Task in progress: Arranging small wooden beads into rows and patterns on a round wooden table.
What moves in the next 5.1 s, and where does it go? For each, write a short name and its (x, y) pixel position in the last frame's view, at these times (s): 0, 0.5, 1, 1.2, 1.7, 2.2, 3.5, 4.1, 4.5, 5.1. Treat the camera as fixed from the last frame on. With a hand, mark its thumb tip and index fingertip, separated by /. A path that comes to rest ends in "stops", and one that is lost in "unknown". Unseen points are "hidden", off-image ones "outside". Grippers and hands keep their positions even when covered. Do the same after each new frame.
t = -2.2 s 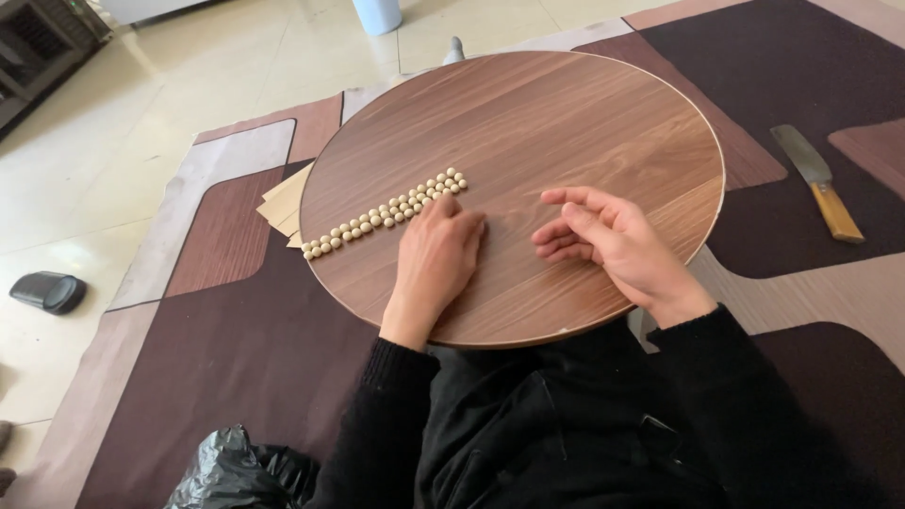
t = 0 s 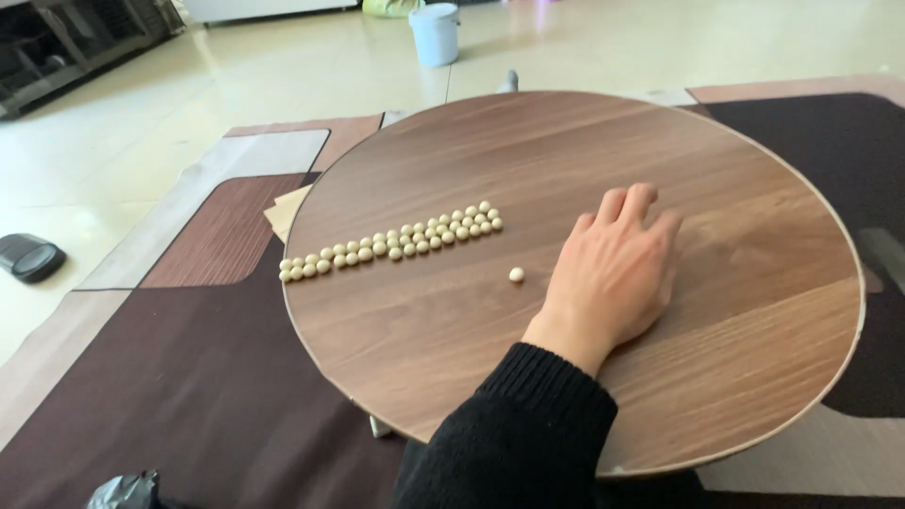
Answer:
small wooden bead: (516, 274) (516, 274) (516, 274) (516, 274) (516, 274) (516, 274) (516, 274) (530, 286) (540, 294) (550, 307)
left hand: (667, 252)/(663, 230) (666, 260)/(659, 247) (648, 244)/(649, 232) (638, 249)/(640, 233) (609, 246)/(615, 227) (638, 253)/(634, 243) (437, 301)/(439, 250) (320, 297)/(306, 263) (317, 287)/(314, 269) (372, 289)/(376, 271)

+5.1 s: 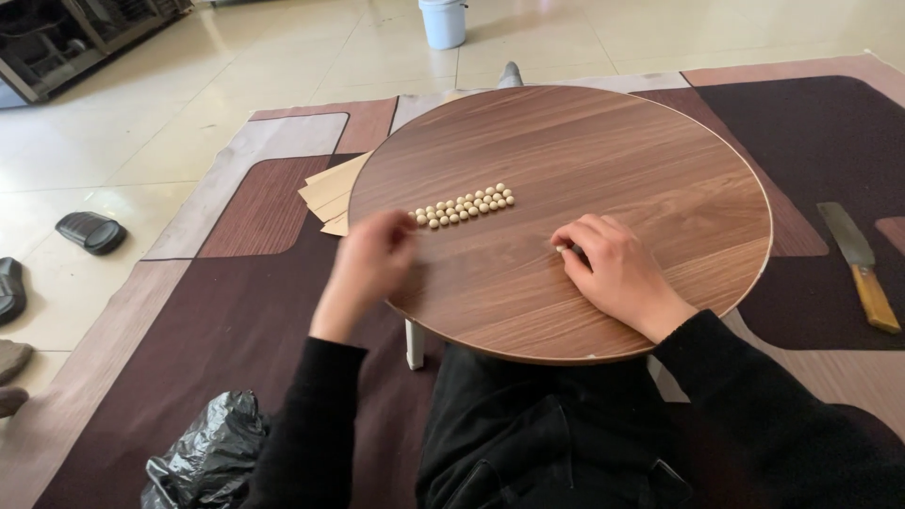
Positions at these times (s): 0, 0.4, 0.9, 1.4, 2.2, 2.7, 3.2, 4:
small wooden bead: (560, 249) (582, 236) (580, 209) (577, 209) (582, 212) (583, 210) (576, 213) (575, 215)
small wooden bead: hidden hidden hidden hidden hidden (542, 229) (563, 214) (559, 215)
left hand: (411, 240)/(412, 226) (539, 244)/(542, 232) (555, 215)/(558, 211) (550, 221)/(559, 205) (541, 229)/(546, 223) (538, 230)/(545, 225) (557, 216)/(560, 212) (547, 213)/(559, 207)
right hand: (564, 254)/(559, 245) (586, 241)/(585, 232) (586, 220)/(583, 208) (583, 219)/(579, 200) (593, 217)/(588, 208) (593, 217)/(587, 206) (581, 218)/(580, 209) (586, 220)/(578, 214)

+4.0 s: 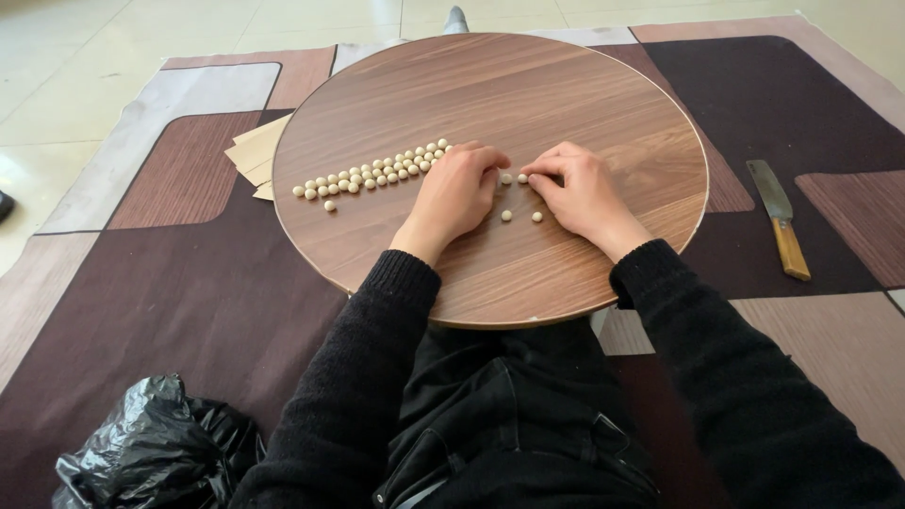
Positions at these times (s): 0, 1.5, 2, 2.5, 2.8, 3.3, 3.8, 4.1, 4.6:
small wooden bead: (537, 216) hidden hidden (527, 187) stops
small wooden bead: (330, 205) (330, 205) (330, 205) (330, 205) (330, 205) (330, 205) (415, 194) (468, 187) (558, 176)
left hand: (491, 177)/(503, 170) (504, 190)/(506, 185) (507, 191)/(507, 188) (505, 186)/(510, 181) (458, 176)/(465, 166) (283, 197)/(289, 184) (289, 196)/(292, 184) (283, 189)/(282, 182) (483, 176)/(487, 167)
right hand: (532, 183)/(524, 177) (538, 193)/(535, 181) (536, 191)/(530, 184) (535, 194)/(530, 175) (547, 193)/(549, 171) (387, 216)/(370, 205) (325, 211)/(318, 202) (362, 215)/(362, 211) (556, 184)/(555, 163)

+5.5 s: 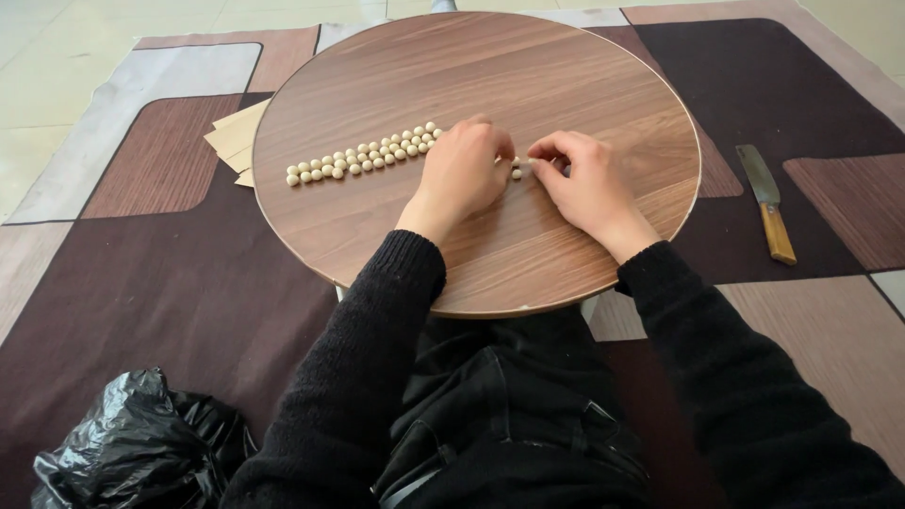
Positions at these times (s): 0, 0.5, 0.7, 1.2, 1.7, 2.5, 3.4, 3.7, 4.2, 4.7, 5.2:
left hand: (501, 162)/(504, 163) (505, 162)/(504, 164) (502, 161)/(504, 162) (493, 170)/(497, 172) (412, 210)/(415, 202) (416, 210)/(419, 204) (414, 210)/(419, 202) (327, 175)/(331, 164) (296, 179)/(296, 179) (360, 176)/(361, 164) (486, 190)/(490, 176)
right hand: (537, 167)/(532, 158) (535, 167)/(531, 162) (535, 168)/(531, 161) (539, 168)/(534, 159) (540, 177)/(538, 168) (535, 181)/(533, 173) (534, 181)/(529, 164) (552, 169)/(549, 150) (558, 171)/(555, 157) (558, 174)/(555, 166) (560, 173)/(558, 164)

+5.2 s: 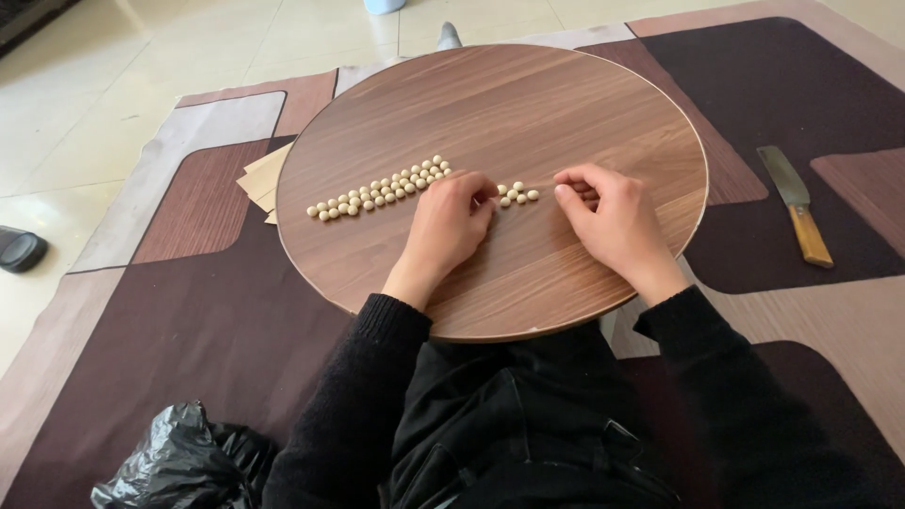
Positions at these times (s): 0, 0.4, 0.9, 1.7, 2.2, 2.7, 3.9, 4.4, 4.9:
left hand: (491, 210)/(494, 197) (493, 209)/(493, 203) (456, 180)/(458, 166) (311, 210)/(315, 199) (381, 165)/(385, 157) (476, 191)/(488, 179) (307, 196)/(312, 183) (316, 210)/(316, 201) (456, 170)/(462, 147)
right hand: (561, 189)/(558, 181) (562, 188)/(558, 181) (561, 188)/(557, 179) (561, 188)/(559, 180) (559, 191)/(556, 182) (559, 191)/(554, 183) (556, 193)/(552, 184) (556, 193)/(550, 185) (516, 181)/(512, 148)

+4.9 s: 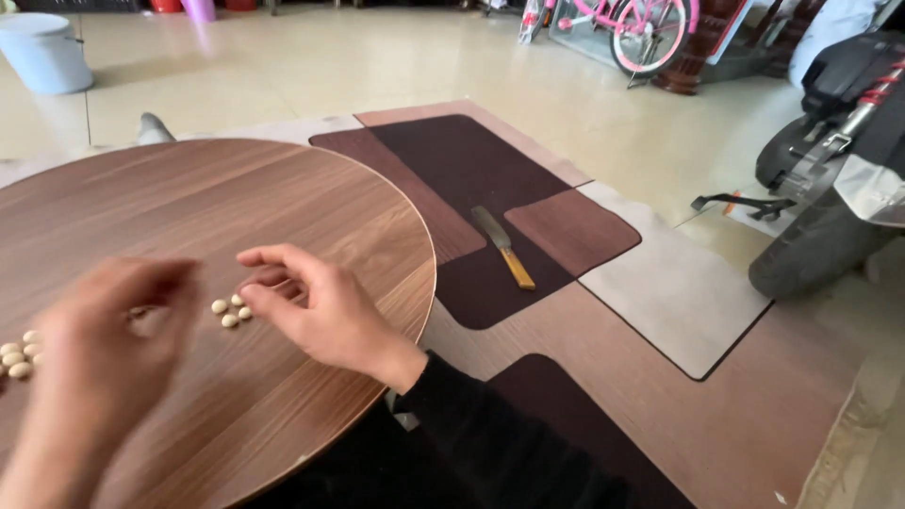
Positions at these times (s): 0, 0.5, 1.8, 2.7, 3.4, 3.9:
left hand: (180, 292)/(181, 265) (247, 293)/(246, 273) (189, 330)/(189, 309) (180, 330)/(183, 318) (4, 393)/outside (32, 397)/(15, 395)
right hand: (251, 293)/(241, 257) (259, 278)/(245, 272) (293, 276)/(279, 274) (296, 265)/(277, 262) (290, 248)/(275, 250) (289, 257)/(275, 260)

